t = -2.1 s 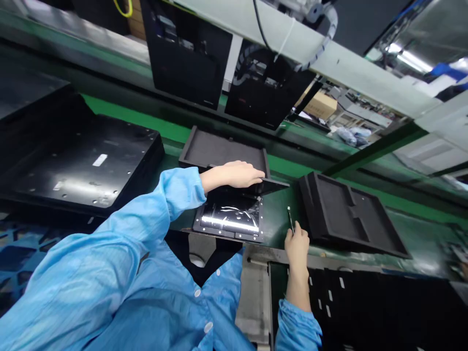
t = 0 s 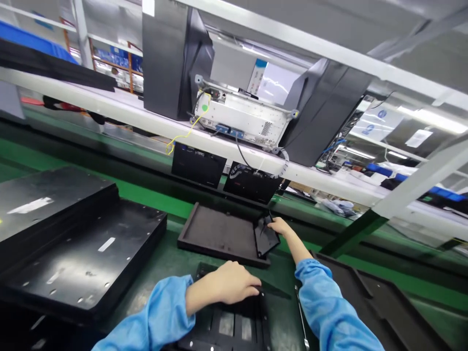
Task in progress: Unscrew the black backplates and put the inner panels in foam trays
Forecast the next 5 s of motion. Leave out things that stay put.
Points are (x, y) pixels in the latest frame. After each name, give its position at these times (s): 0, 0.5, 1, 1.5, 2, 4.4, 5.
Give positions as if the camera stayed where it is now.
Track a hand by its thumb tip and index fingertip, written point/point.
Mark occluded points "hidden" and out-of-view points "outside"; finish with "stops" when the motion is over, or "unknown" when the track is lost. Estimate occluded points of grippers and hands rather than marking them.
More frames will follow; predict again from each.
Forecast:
black hinged backplate case with yellow sticker: (230, 312) (230, 312) (229, 308) (233, 312) (229, 312) outside outside
glossy black display panel: (265, 235) (242, 234) stops
left hand: (258, 295)/(256, 292) (257, 309)/(253, 301) (240, 345)/(251, 329) outside/(254, 337) outside/(249, 335) outside outside
right hand: (264, 220)/(266, 222) (246, 233)/(246, 228) (275, 319)/(273, 311) (275, 326)/(274, 316) (272, 329)/(271, 319) outside/(110, 343) outside

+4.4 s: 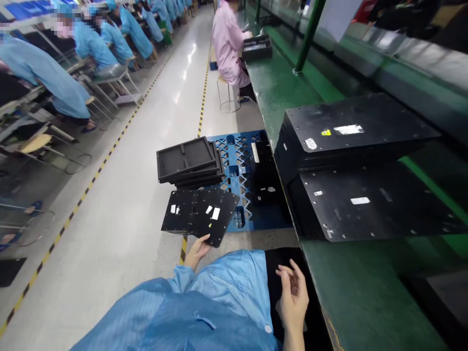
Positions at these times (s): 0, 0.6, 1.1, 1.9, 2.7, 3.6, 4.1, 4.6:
black hinged backplate case with yellow sticker: (214, 214) (207, 213) (210, 211) (205, 208) stops
black hinged backplate case with small white labels: (373, 202) (373, 202) (373, 202) (373, 202) (373, 202) outside outside outside
left hand: (215, 230)/(217, 224) (213, 227)/(214, 224) (215, 222)/(220, 224) (214, 218)/(213, 218) (326, 259)/(350, 230) outside outside outside
right hand: (285, 272)/(290, 261) (288, 287)/(287, 283) (282, 278)/(281, 276) (285, 280)/(283, 278) (286, 288)/(282, 280) unknown

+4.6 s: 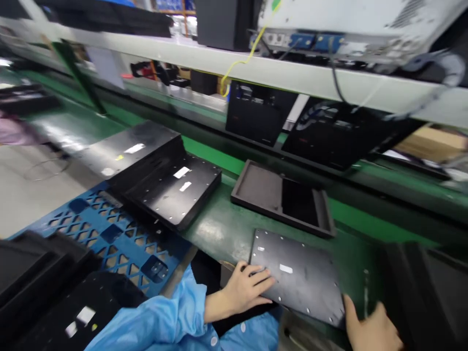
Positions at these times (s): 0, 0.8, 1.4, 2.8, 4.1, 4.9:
small silver wrench: (366, 293) outside outside (308, 347) outside (309, 338)
black hinged backplate case with small white labels: (296, 275) (294, 277) (283, 272) (279, 269) stops
left hand: (270, 303)/(272, 280) (302, 264)/(299, 245) (293, 265)/(295, 247) (309, 269)/(306, 254) stops

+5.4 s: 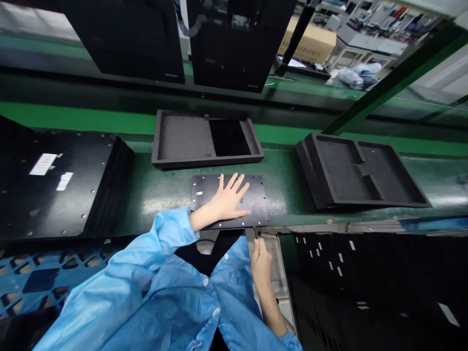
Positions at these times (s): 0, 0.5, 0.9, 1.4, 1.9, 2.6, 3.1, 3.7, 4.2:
small silver wrench: (257, 235) (258, 238) (262, 244) (263, 239) (286, 195) (278, 187) stops
display panel with silver back and flex cable: hidden hidden hidden (226, 213) (226, 213) (214, 190) (331, 143) (226, 127) (229, 130)
left hand: (249, 212)/(248, 185) (237, 228)/(247, 204) (231, 227)/(244, 205) (242, 204)/(246, 201) (246, 155)/(247, 158) (246, 152)/(247, 158) (250, 164)/(252, 165) (247, 216)/(252, 205) (246, 220)/(251, 209)
right hand: (257, 241)/(253, 249) (261, 243)/(259, 252) (267, 243)/(264, 253) (267, 242)/(266, 251) (285, 204)/(289, 193) (245, 197)/(233, 192) (341, 170)/(340, 171) (239, 123)/(243, 124) (244, 125)/(246, 126)

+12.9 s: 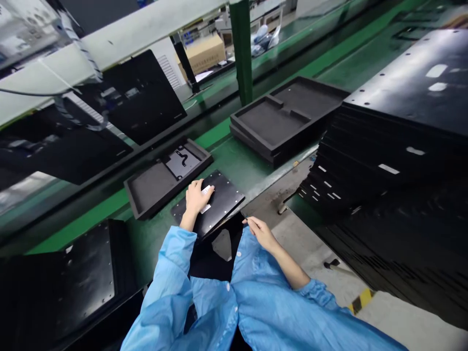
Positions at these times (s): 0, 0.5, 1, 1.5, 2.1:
small silver wrench: (244, 218) (241, 213) (241, 215) (240, 212) (243, 208)
left hand: (212, 187)/(205, 180) (211, 189)/(205, 180) (211, 191)/(206, 180) (210, 190)/(206, 181) (225, 223)/(221, 198)
right hand: (249, 220)/(244, 223) (244, 215)/(241, 218) (243, 215)/(241, 220) (242, 213)/(241, 219) (243, 208)/(246, 216)

